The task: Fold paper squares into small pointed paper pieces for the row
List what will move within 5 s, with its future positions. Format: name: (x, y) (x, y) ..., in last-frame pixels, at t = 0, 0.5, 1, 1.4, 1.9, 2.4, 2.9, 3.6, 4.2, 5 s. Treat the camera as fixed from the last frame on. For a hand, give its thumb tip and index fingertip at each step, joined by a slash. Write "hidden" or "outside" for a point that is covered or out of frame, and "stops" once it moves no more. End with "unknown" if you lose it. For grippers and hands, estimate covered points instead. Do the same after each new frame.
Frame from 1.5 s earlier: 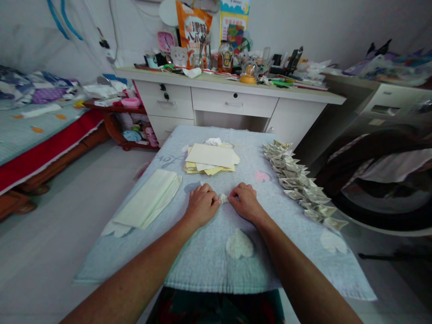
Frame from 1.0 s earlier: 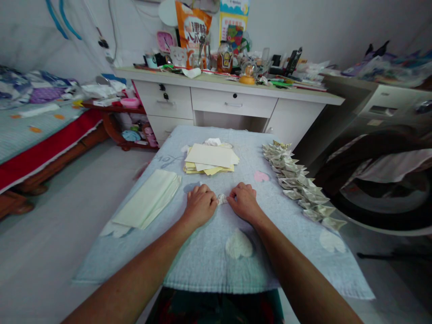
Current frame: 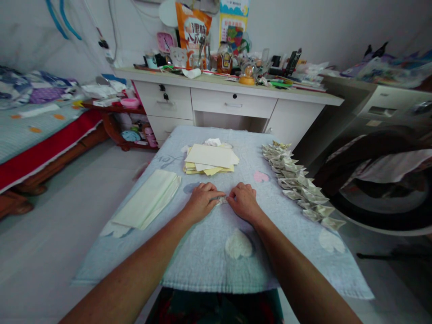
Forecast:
small folded paper piece: (221, 201) (222, 201) (221, 200) (222, 201) (223, 201) (221, 198) stops
right hand: (227, 197)/(231, 200) (228, 197)/(231, 196) (220, 200)/(228, 196) (229, 199)/(235, 192) (233, 201)/(233, 195) (227, 200)/(228, 197) (223, 196)/(230, 191) (225, 198)/(227, 195) stops

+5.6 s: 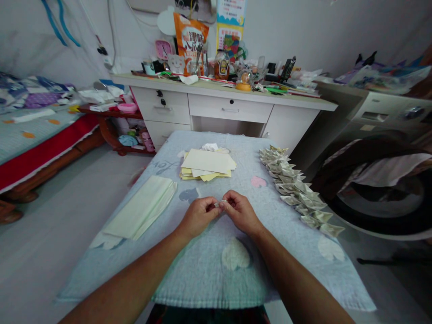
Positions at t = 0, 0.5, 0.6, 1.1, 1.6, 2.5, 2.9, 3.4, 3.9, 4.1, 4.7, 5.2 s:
left hand: (224, 207)/(219, 214) (222, 206)/(216, 213) (222, 207)/(216, 214) (221, 204)/(219, 206) (219, 202)/(216, 198) (213, 209)/(218, 210) (214, 214)/(217, 214) (213, 213)/(217, 214) (213, 212)/(215, 215) stops
right hand: (219, 203)/(223, 206) (220, 202)/(222, 206) (220, 202)/(222, 207) (220, 203)/(221, 205) (221, 205)/(223, 212) (219, 214)/(217, 210) (218, 212)/(220, 215) (216, 213)/(218, 215) (218, 213)/(217, 213) (217, 210)/(217, 213) stops

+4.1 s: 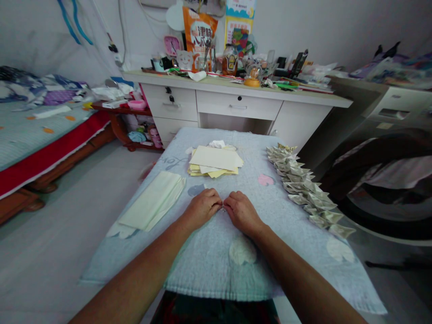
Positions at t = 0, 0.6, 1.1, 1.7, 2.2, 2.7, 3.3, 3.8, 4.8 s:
left hand: (221, 206)/(222, 209) (221, 207)/(221, 208) (221, 206)/(220, 209) (221, 205)/(220, 208) (220, 204)/(220, 207) (221, 203)/(219, 206) (219, 202)/(219, 205) (222, 205)/(219, 203) (225, 202)/(226, 201)
right hand: (224, 206)/(224, 209) (226, 208)/(226, 208) (226, 205)/(225, 208) (226, 206)/(227, 206) (227, 202)/(227, 206) (227, 202)/(228, 205) (227, 201)/(229, 204) (227, 202)/(230, 201) (226, 203)/(227, 204)

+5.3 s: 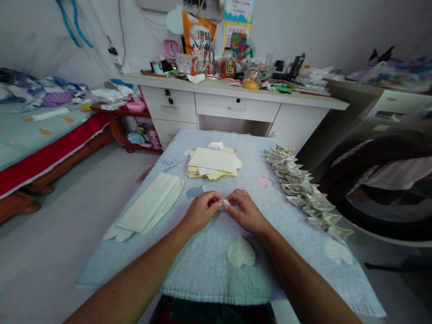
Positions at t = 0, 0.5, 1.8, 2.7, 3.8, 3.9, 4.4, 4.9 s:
left hand: (222, 203)/(223, 204) (224, 208)/(222, 205) (224, 203)/(222, 203) (224, 205)/(219, 203) (224, 214)/(224, 214) (225, 212)/(224, 215) stops
right hand: (223, 206)/(226, 206) (225, 203)/(228, 209) (222, 207)/(227, 208) (226, 204)/(226, 203) (230, 213)/(225, 213) stops

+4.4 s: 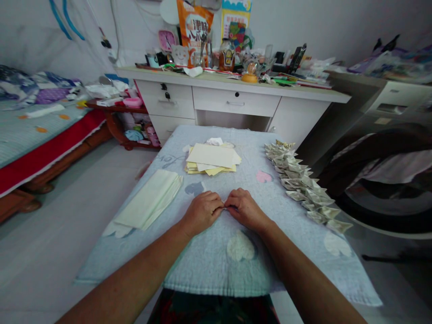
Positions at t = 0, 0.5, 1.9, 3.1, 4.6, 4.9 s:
left hand: (223, 208)/(224, 210) (222, 206)/(223, 208) (222, 203)/(219, 202) (223, 201)/(220, 202) stops
right hand: (229, 208)/(225, 209) (229, 206)/(227, 207) (227, 203)/(229, 200) (224, 203)/(226, 205) (223, 204)/(230, 210) (225, 210)/(226, 207)

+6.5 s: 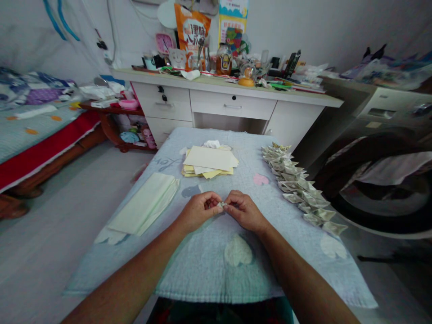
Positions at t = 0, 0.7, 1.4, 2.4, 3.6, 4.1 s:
small folded paper piece: (223, 206) (223, 206) (221, 208) (222, 195) (223, 201) (222, 203)
left hand: (223, 209)/(222, 206) (222, 209)/(221, 209) (218, 205)/(221, 207) (212, 189)/(208, 191) (222, 203)/(221, 200) (222, 203)/(222, 205)
right hand: (223, 206)/(225, 211) (225, 207)/(225, 207) (226, 210)/(225, 209) (233, 199)/(235, 197) (225, 202)/(227, 207) (222, 204)/(225, 207)

